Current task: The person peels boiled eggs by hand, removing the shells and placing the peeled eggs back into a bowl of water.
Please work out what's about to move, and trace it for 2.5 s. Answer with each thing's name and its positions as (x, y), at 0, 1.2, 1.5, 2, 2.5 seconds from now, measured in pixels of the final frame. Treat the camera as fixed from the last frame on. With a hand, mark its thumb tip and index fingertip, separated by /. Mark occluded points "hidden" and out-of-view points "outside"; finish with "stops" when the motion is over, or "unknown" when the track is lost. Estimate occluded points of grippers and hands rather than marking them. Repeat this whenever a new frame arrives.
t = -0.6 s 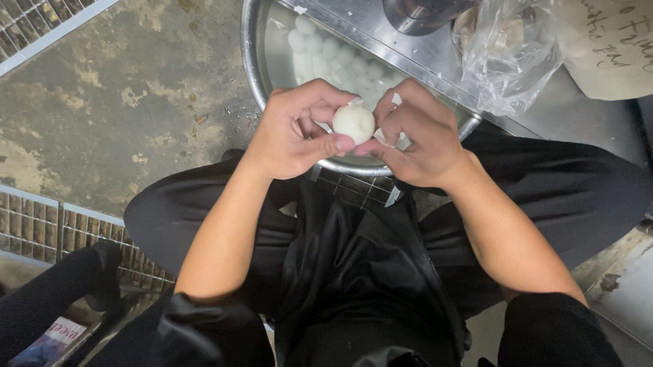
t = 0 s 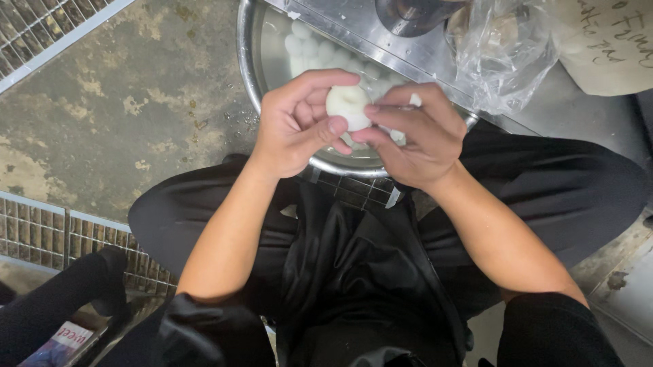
left hand: (347, 120)/(353, 74) (356, 130)/(334, 96) (363, 136)/(340, 102) (351, 124)/(354, 74) (351, 123)/(347, 75)
right hand: (351, 132)/(369, 107) (348, 127)/(361, 102) (350, 133)/(375, 120) (353, 119)/(365, 91) (357, 121)/(369, 83)

